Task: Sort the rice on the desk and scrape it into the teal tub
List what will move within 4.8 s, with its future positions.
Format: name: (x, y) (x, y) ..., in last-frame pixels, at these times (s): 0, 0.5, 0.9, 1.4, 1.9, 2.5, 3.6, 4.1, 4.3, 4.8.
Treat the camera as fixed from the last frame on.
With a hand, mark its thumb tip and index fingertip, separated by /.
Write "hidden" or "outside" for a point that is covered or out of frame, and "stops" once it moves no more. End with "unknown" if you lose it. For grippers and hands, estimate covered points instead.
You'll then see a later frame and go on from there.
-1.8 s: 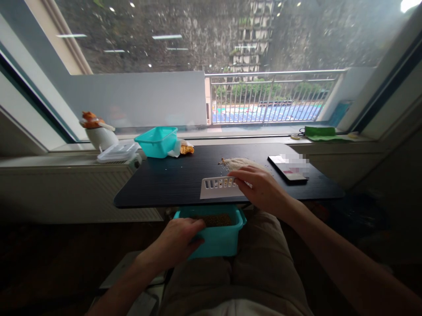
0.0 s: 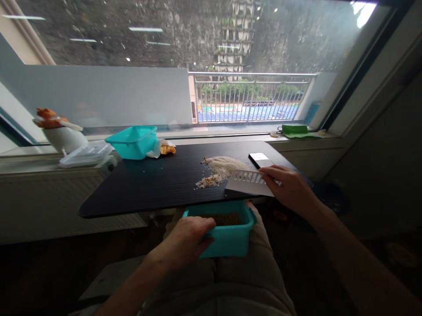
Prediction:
white slotted plastic scraper: (251, 183) (233, 173) (226, 172) (231, 173) (232, 178) (232, 175) (226, 175) (226, 178) (225, 180) (207, 189)
teal plastic tub: (219, 229) (215, 230) (210, 229) (210, 229) (210, 230) (210, 229) (206, 229) (207, 229) (207, 229) (195, 230)
left hand: (210, 238)/(209, 238) (204, 240)/(204, 240) (199, 239)/(200, 239) (199, 240)/(199, 239) (200, 240)/(199, 239) (200, 240)/(199, 238) (197, 238)/(196, 237) (197, 238)/(197, 238) (198, 237)/(197, 238) (185, 240)/(185, 239)
right hand: (265, 175)/(255, 173) (249, 166)/(238, 164) (239, 164)/(229, 163) (245, 165)/(235, 163) (246, 169)/(237, 167) (246, 167)/(237, 165) (239, 166)/(230, 165) (240, 168)/(230, 167) (240, 169)/(230, 168) (220, 179)/(210, 180)

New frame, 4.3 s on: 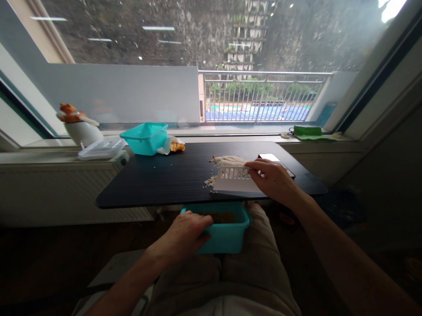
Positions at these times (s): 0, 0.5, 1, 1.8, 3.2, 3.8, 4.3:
white slotted plastic scraper: (236, 179) (218, 187) (234, 167) (235, 172) (231, 168) (228, 170) (230, 172)
teal plastic tub: (216, 227) (204, 227) (211, 229) stops
left hand: (207, 234)/(206, 235) (194, 236)/(194, 235) (201, 238)/(201, 236) (205, 236)/(204, 234) (203, 236)/(203, 234) stops
right hand: (252, 169)/(242, 167) (232, 178)/(221, 178) (249, 158)/(240, 156) (249, 161)/(240, 159) (246, 159)/(236, 158) (241, 160)/(232, 159) (242, 161)/(233, 160)

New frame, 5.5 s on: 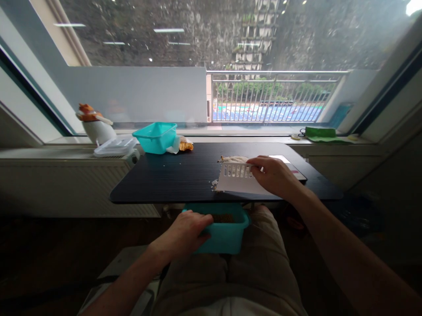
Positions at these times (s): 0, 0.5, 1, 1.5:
white slotted plastic scraper: (241, 177) (243, 185) (236, 174) (236, 176)

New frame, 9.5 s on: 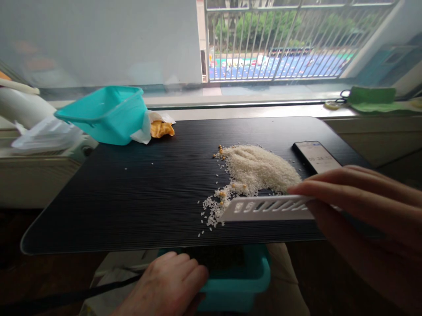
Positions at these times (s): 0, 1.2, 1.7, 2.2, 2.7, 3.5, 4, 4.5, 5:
white slotted plastic scraper: (280, 208) (291, 203) (270, 189) (275, 198) (273, 216) (280, 188) (277, 197) (276, 204) (280, 218)
right hand: (310, 209)/(291, 197) (327, 204)/(307, 190) (291, 182)/(272, 175) (305, 193)/(287, 184) (304, 207)/(285, 199) (305, 178)/(284, 172) (302, 189)/(284, 182) (303, 197)/(283, 189) (304, 200)/(285, 194)

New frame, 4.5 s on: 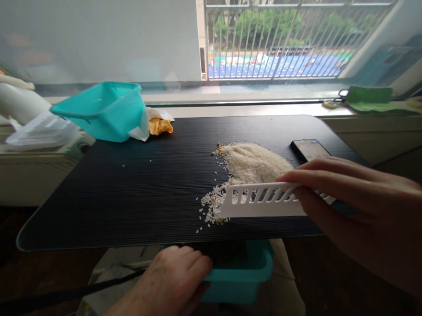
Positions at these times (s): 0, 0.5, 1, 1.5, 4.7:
white slotted plastic scraper: (274, 199) (277, 214) (260, 180) (262, 191) (291, 169)
right hand: (300, 193)/(281, 185) (302, 196)/(283, 190) (276, 168)/(257, 164) (283, 178)/(263, 173) (312, 153)/(293, 148)

